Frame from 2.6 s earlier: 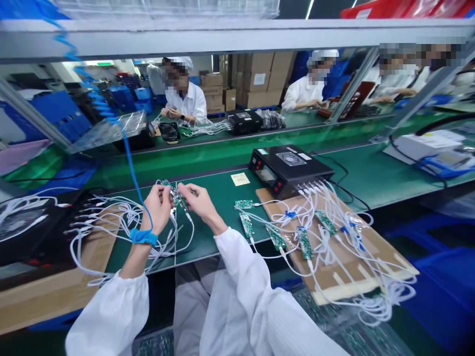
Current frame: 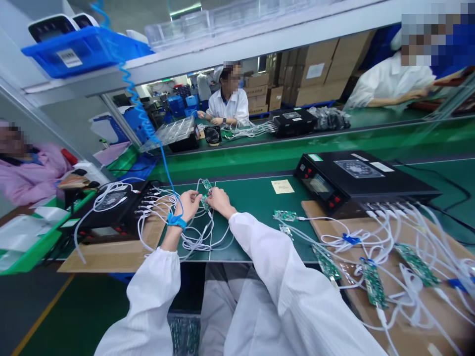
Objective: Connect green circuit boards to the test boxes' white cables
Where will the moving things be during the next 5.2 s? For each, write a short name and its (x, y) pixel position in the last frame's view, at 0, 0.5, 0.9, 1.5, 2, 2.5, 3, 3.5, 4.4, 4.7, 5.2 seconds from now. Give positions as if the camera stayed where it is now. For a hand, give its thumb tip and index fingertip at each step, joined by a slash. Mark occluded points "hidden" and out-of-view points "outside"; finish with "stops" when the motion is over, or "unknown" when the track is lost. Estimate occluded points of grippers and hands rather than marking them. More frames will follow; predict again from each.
green circuit boards: (208, 201) (211, 193) (206, 196) (214, 194) (216, 191) (236, 188) (225, 197) (224, 190) (204, 191) (210, 191) (210, 187)
left hand: (200, 194)/(199, 196) (197, 192)/(200, 195) (196, 196)/(196, 201) (205, 201)/(204, 212) (211, 205)/(211, 214) (204, 207)/(204, 221) (216, 199)/(210, 207) (202, 186)/(207, 185) (190, 184)/(192, 194) (188, 185)/(191, 194) (202, 197)/(203, 204)
right hand: (206, 201)/(208, 198) (199, 185)/(200, 196) (197, 187)/(198, 202) (218, 181)/(213, 187) (220, 185)/(220, 187) (239, 173)/(239, 179) (219, 193)/(224, 192) (214, 183)/(217, 189) (196, 185)/(194, 192) (204, 179)/(204, 189) (212, 180)/(213, 185)

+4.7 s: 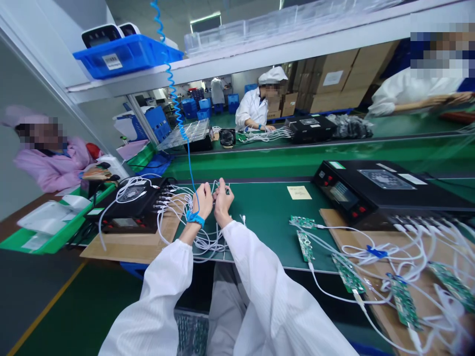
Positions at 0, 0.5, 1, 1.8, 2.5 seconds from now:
green circuit boards: (226, 191) (226, 188) (243, 189) (217, 180) (212, 183)
green circuit board: hidden (219, 186) (219, 186) (209, 190) (205, 187)
left hand: (206, 184)/(209, 193) (218, 197)/(218, 203) (222, 199)/(220, 207) (201, 181)/(200, 185) (206, 182)/(206, 188)
right hand: (222, 180)/(221, 189) (228, 180)/(229, 186) (240, 176)/(245, 181) (205, 179)/(210, 181) (196, 175)/(205, 186)

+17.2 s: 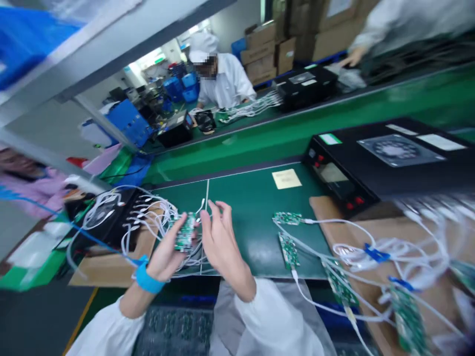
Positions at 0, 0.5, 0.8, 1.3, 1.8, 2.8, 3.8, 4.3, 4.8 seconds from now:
stack of green circuit boards: (185, 232) (173, 184) (171, 179) (172, 182) (171, 181) (160, 192) (156, 194) (160, 195) (158, 197)
green circuit board: hidden hidden hidden hidden hidden (171, 199) (168, 205) stops
white test cable: hidden hidden (195, 201) (192, 200) (193, 198) (189, 201) (186, 205) (186, 207) (184, 208)
left hand: (189, 213)/(193, 217) (181, 188)/(182, 183) (184, 180)/(177, 177) (185, 181)/(181, 178) (185, 181)/(180, 178) (166, 208)/(168, 194) (160, 211)/(168, 199) (163, 212)/(169, 200) (164, 214)/(168, 202)

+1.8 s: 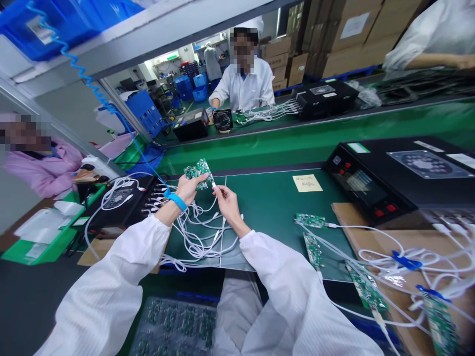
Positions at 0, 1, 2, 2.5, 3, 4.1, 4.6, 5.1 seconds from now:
stack of green circuit boards: (197, 173) (186, 183) (181, 185) (185, 186) (183, 188) (202, 185) (203, 179) (195, 168)
green circuit board: hidden (195, 191) (191, 197) (193, 199) (191, 200) (206, 193) (221, 175) (214, 174)
white test cable: (216, 193) (211, 195) (207, 199) (207, 201) (205, 202) (215, 203) (222, 197) (219, 194)
left hand: (213, 175)/(204, 172) (190, 199)/(192, 186) (186, 201)/(190, 191) (189, 202)/(191, 192) (189, 204)/(190, 194) (204, 211)/(204, 197) (216, 180)/(206, 183) (209, 164)/(206, 167)
right hand: (215, 186)/(212, 189) (210, 191)/(206, 195) (205, 197)/(203, 201) (204, 199)/(202, 204) (202, 199)/(201, 203) (199, 200)/(203, 200) (210, 184)/(212, 189) (212, 181)/(211, 190)

